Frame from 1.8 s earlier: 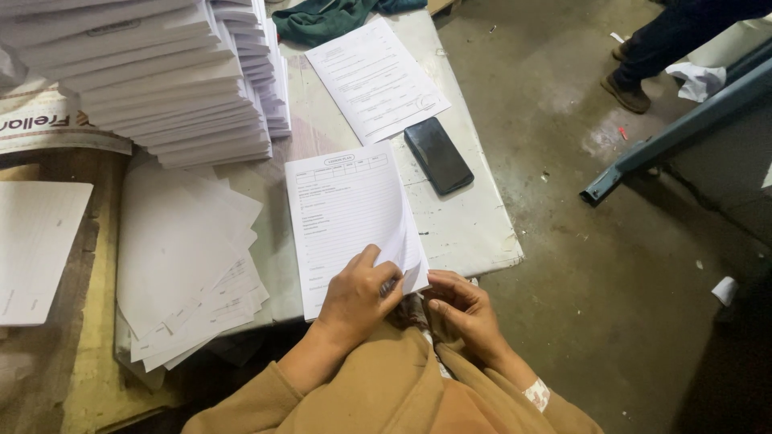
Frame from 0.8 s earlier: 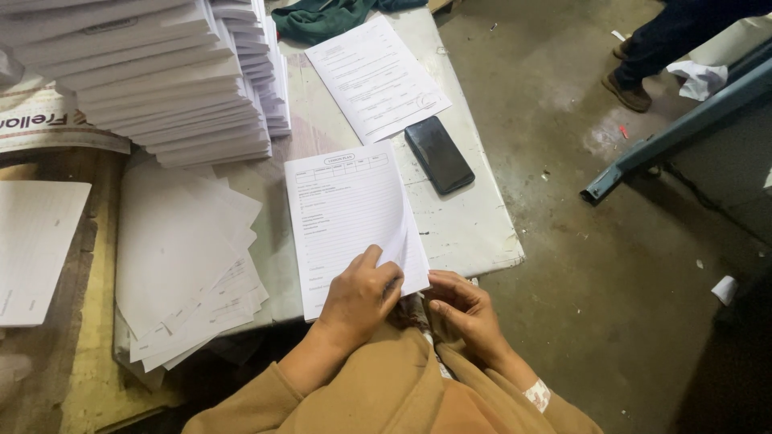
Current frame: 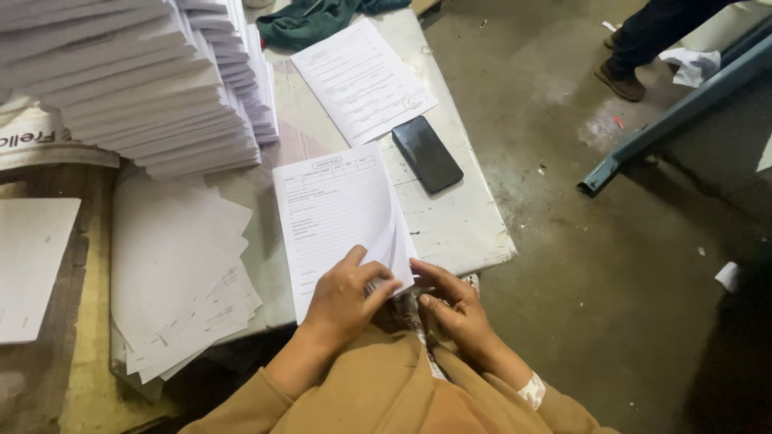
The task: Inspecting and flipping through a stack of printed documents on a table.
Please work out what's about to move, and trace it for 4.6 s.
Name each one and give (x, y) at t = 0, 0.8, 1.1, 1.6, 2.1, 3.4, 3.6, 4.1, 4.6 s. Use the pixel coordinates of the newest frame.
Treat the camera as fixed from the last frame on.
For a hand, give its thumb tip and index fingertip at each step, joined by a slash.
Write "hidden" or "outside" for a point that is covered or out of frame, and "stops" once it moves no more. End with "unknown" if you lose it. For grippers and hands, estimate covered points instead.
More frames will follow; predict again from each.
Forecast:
left hand: (399, 286)/(386, 281) (394, 286)/(386, 276) (394, 284)/(387, 278) (396, 287)/(389, 278) (406, 293)/(395, 279) (396, 278)/(391, 278) (395, 278)/(390, 277) (365, 275)/(358, 273) (362, 273)/(353, 271)
right hand: (420, 298)/(415, 260) (416, 310)/(416, 261) (420, 312)/(419, 266) (428, 318)/(424, 273) (426, 319)/(424, 273) (432, 311)/(425, 274) (433, 311)/(425, 274) (421, 284)/(427, 258) (416, 285)/(391, 258)

